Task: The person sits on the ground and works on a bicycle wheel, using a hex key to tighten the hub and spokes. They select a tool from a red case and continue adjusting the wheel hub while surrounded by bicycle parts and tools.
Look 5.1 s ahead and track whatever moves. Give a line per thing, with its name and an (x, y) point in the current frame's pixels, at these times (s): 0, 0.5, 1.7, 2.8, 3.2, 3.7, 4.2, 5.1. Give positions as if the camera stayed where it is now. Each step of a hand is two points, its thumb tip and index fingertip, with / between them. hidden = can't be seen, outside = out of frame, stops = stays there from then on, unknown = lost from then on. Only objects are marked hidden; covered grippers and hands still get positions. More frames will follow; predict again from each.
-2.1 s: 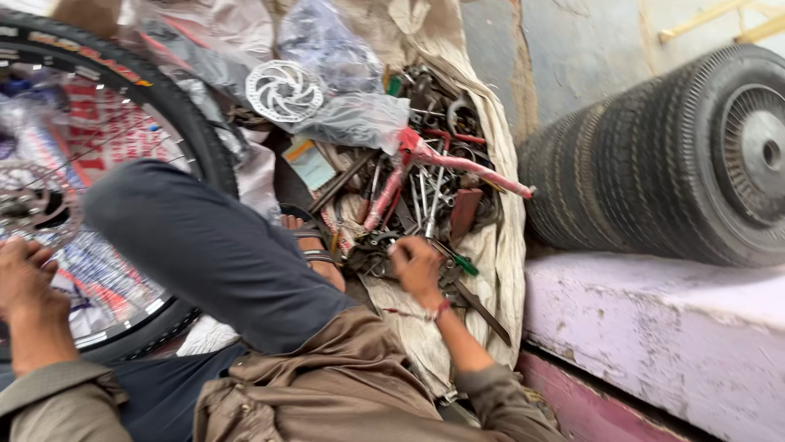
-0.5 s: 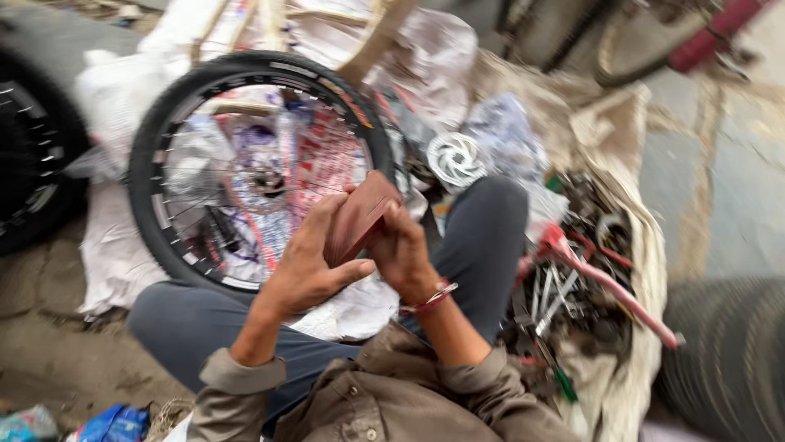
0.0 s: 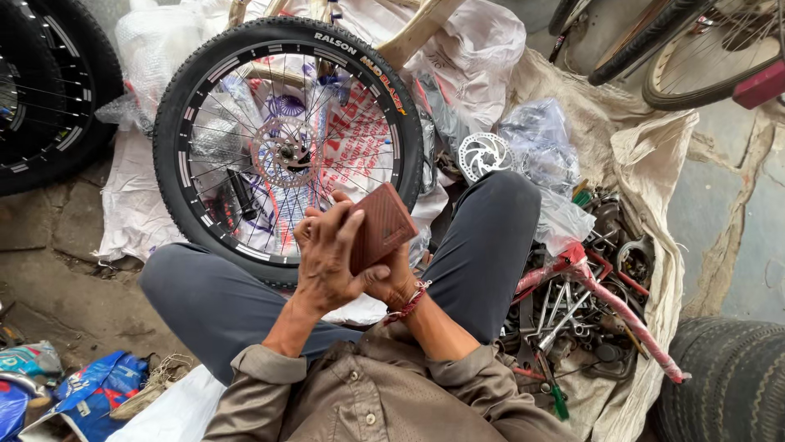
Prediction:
red hex key case: (380, 228) (361, 238) (381, 230) (335, 229) (307, 213) (308, 218) (298, 214) (284, 211)
left hand: (390, 274)/(358, 212) (375, 281)/(345, 214) (387, 268)/(364, 194) (345, 238)/(319, 203) (306, 230)/(290, 195) (310, 242)/(301, 196) (294, 238)/(293, 191) (288, 236)/(283, 192)
right hand: (400, 208)/(334, 193) (396, 212)/(335, 213) (408, 214)/(354, 217) (337, 260)/(348, 222) (361, 245)/(367, 225) (335, 236)/(343, 218) (337, 211)/(341, 206) (322, 227)/(326, 225)

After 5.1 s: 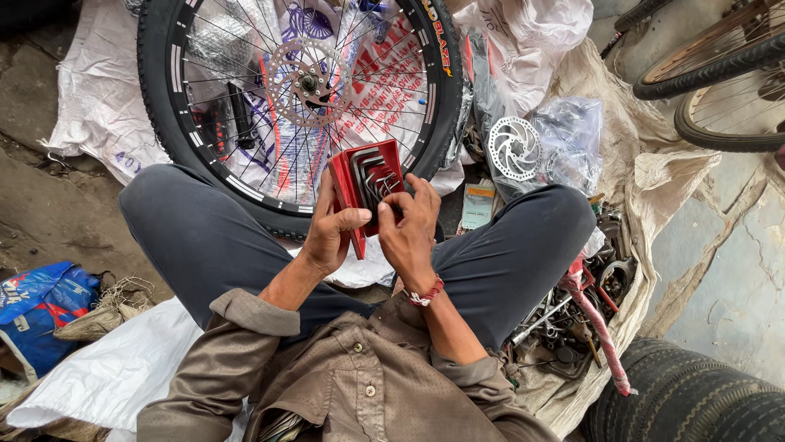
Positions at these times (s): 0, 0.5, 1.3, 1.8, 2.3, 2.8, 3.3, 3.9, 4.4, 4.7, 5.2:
red hex key case: (367, 190) (367, 188) (361, 185) (363, 183) (369, 185) (370, 183) (374, 184) (390, 190) (389, 189) (389, 186) (386, 181)
thin hex key: hidden (426, 224) (423, 186) (429, 178) (437, 179) (435, 178) (434, 183) (411, 199) hidden hidden hidden
left hand: (364, 219)/(354, 160) (357, 209)/(348, 153) (349, 205)/(340, 150) (353, 201)/(346, 151) (361, 202)/(350, 152) (361, 201)/(353, 153) (368, 203)/(355, 153) (385, 210)/(374, 160) (385, 207)/(374, 160) (383, 204)/(370, 155) (379, 195)/(367, 153)
right hand: (384, 207)/(387, 205) (436, 200)/(432, 188) (415, 205)/(409, 195) (433, 200)/(435, 182) (440, 200)/(436, 183) (439, 199)/(435, 183) (430, 202)/(431, 186) (409, 214)/(415, 208) (421, 211)/(425, 212) (431, 202)/(433, 198) (441, 200)/(439, 187)

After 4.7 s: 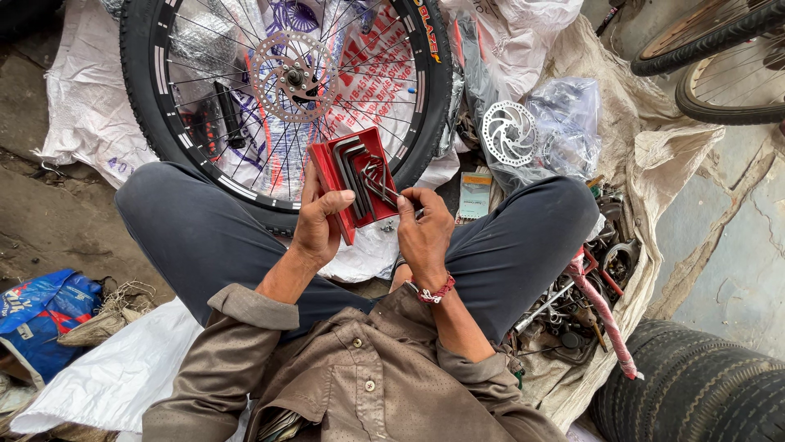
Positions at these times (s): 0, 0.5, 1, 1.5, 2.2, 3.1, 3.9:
red hex key case: (355, 182) (352, 177) (348, 177) (346, 177) (346, 186) (430, 177) hidden
dark hex key: (390, 192) (399, 187) (397, 185) (395, 184) (381, 184) hidden (408, 91)
left hand: (347, 202)/(336, 150) (344, 192)/(332, 149) (340, 194)/(329, 149) (338, 193)/(325, 148) (326, 173)/(323, 144) (337, 188)/(326, 150) (224, 62)/(210, 47)
right hand: (401, 196)/(405, 192) (414, 194)/(412, 181) (411, 193)/(406, 182) (409, 193)/(407, 181) (377, 189)/(363, 200) (436, 173)/(450, 185) (404, 109)/(408, 96)

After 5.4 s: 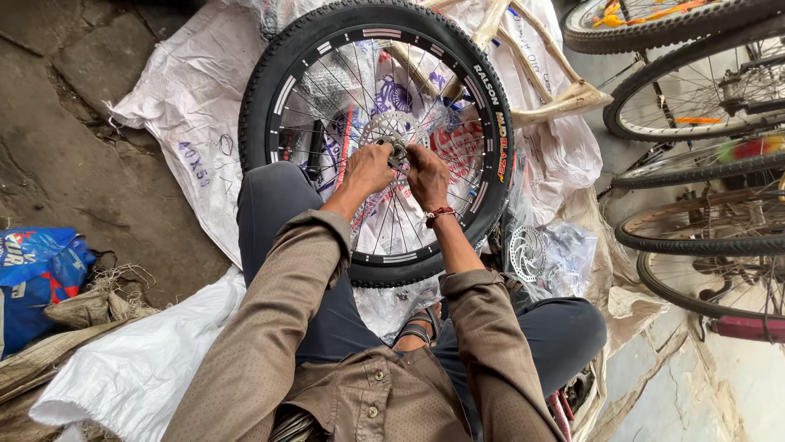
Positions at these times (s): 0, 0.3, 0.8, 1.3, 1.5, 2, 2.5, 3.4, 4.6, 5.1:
dark hex key: (406, 156) (399, 161) (402, 158) (412, 155) (414, 161) (412, 167) (417, 170) (441, 184) hidden hidden
left hand: (384, 166)/(392, 154) (386, 164)/(385, 156) (387, 169)/(384, 164) (375, 175)/(382, 157) (376, 176)/(380, 156) (376, 178)/(382, 163) (385, 183)/(389, 166) (445, 249)/(446, 219) (315, 349)/(309, 339) (283, 346)/(282, 337)
right hand: (409, 148)/(408, 144) (407, 164)/(397, 154) (408, 185)/(406, 158) (410, 154)/(410, 147) (411, 162)/(414, 156) (413, 166)/(420, 176) (417, 168)/(414, 162) (438, 187)/(441, 182) (469, 172)/(469, 179) (472, 174)/(475, 189)

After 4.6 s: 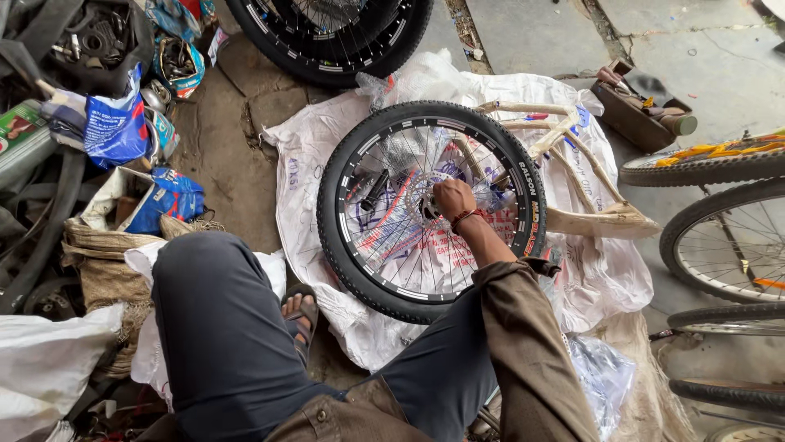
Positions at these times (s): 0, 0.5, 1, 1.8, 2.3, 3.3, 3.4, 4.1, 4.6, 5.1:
dark hex key: hidden hidden hidden (419, 193) (414, 185) (417, 184) (418, 188) (421, 187) (423, 178) (431, 172)
left hand: (253, 269)/(255, 265) (230, 249)/(234, 245) (270, 134)/(278, 126) (338, 190)/(355, 166) (332, 190)/(348, 166) (339, 203)/(358, 175) (340, 205)/(356, 178) (341, 207)/(357, 180) (351, 210)/(373, 182) (361, 209)/(384, 179)
right hand: (444, 190)/(445, 198) (445, 188)/(445, 203) (433, 188)/(433, 198) (416, 205)/(425, 200) (417, 193)/(425, 191) (419, 186)/(433, 190) (422, 182)/(430, 197) (423, 197)/(433, 194) (431, 185)/(429, 179) (439, 178)/(437, 176)

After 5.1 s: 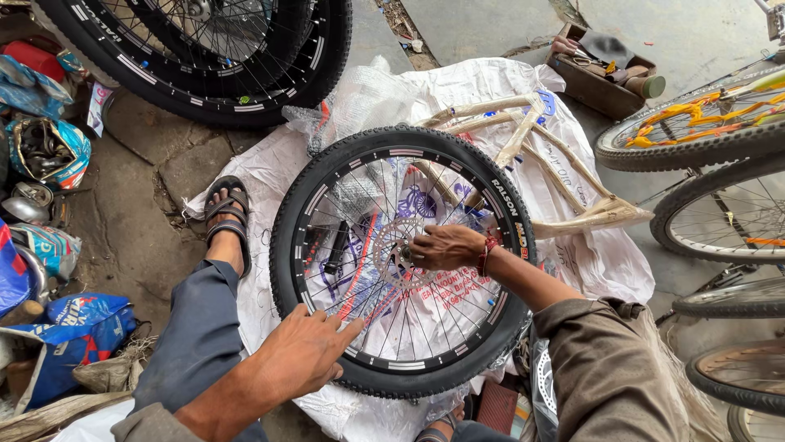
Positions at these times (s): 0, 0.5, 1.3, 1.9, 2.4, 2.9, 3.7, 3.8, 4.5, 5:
dark hex key: (410, 249) (406, 246) (414, 251) (405, 244) (407, 241) (407, 236) (393, 247) (394, 244) (410, 253) (406, 250)
left hand: (337, 375)/(358, 317) (337, 369)/(358, 313) (318, 401)/(345, 334) (311, 398)/(335, 332) (316, 394)/(338, 331) (315, 395)/(339, 330) (314, 394)/(335, 330) (315, 395)/(335, 332) (319, 402)/(340, 335) (321, 402)/(338, 336)
right hand: (422, 255)/(418, 253) (415, 265)/(419, 260) (413, 255)/(423, 253) (400, 241)/(420, 245) (403, 237)/(420, 240) (404, 232)/(424, 241) (394, 253)/(391, 240) (395, 245)/(394, 238) (414, 242)/(431, 256) (405, 244)/(408, 247)

